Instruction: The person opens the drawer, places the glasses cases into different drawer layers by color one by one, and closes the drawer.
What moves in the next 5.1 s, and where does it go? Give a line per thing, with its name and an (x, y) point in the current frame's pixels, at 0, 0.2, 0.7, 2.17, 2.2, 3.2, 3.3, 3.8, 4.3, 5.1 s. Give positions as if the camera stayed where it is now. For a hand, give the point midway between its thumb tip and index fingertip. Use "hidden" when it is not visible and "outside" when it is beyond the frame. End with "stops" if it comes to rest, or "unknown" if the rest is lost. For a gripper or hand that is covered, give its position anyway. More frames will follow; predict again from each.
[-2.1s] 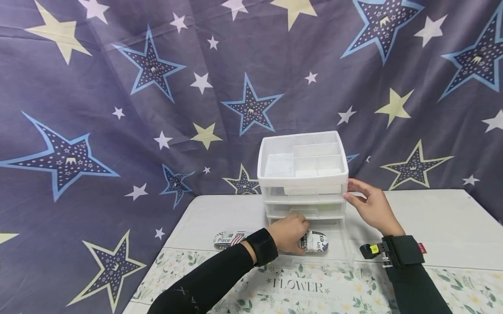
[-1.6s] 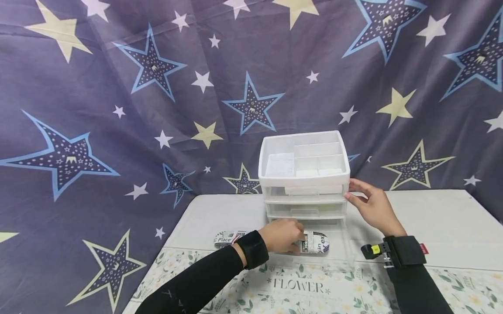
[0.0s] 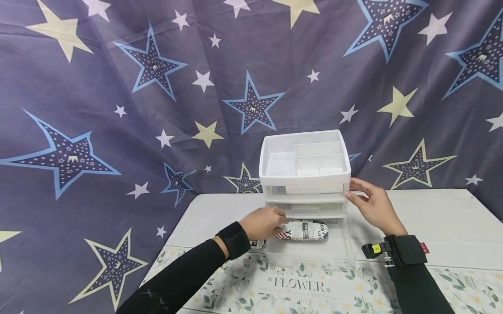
newspaper-print glasses case with flag pattern: (251, 243) (251, 243) (241, 241) (238, 233) (238, 233) (262, 227) (266, 228) (288, 230) (299, 235) (303, 240)
left hand: (274, 227) (263, 226) (240, 237) (231, 236) (231, 235) (257, 228) (261, 228) (282, 230) (291, 234) (297, 241)

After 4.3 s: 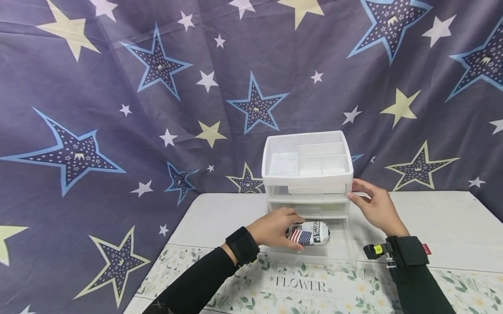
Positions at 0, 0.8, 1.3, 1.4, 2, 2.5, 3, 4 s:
newspaper-print glasses case with flag pattern: (302, 234) (305, 240) (305, 242) (305, 242) stops
left hand: (293, 234) (299, 241) (299, 242) (299, 243) (298, 243) (299, 245) (298, 246) (309, 251)

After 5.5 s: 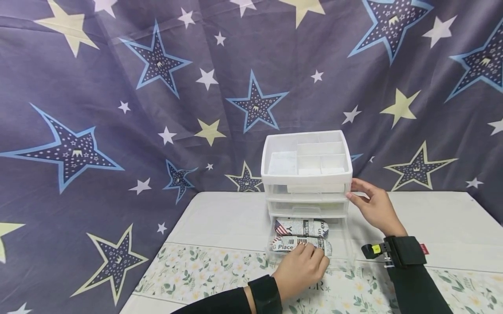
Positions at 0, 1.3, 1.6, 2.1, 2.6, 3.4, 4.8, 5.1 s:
newspaper-print glasses case with flag pattern: (301, 244) (301, 244) (299, 239) (299, 235) (299, 231) (299, 226) (299, 219) (299, 219)
clear plastic drawer: (310, 243) (310, 243) (310, 240) (309, 238) (309, 235) (309, 232) (309, 227) (308, 226)
left hand: (309, 257) (306, 255) (304, 250) (304, 245) (301, 237) (301, 231) (306, 221) (304, 222)

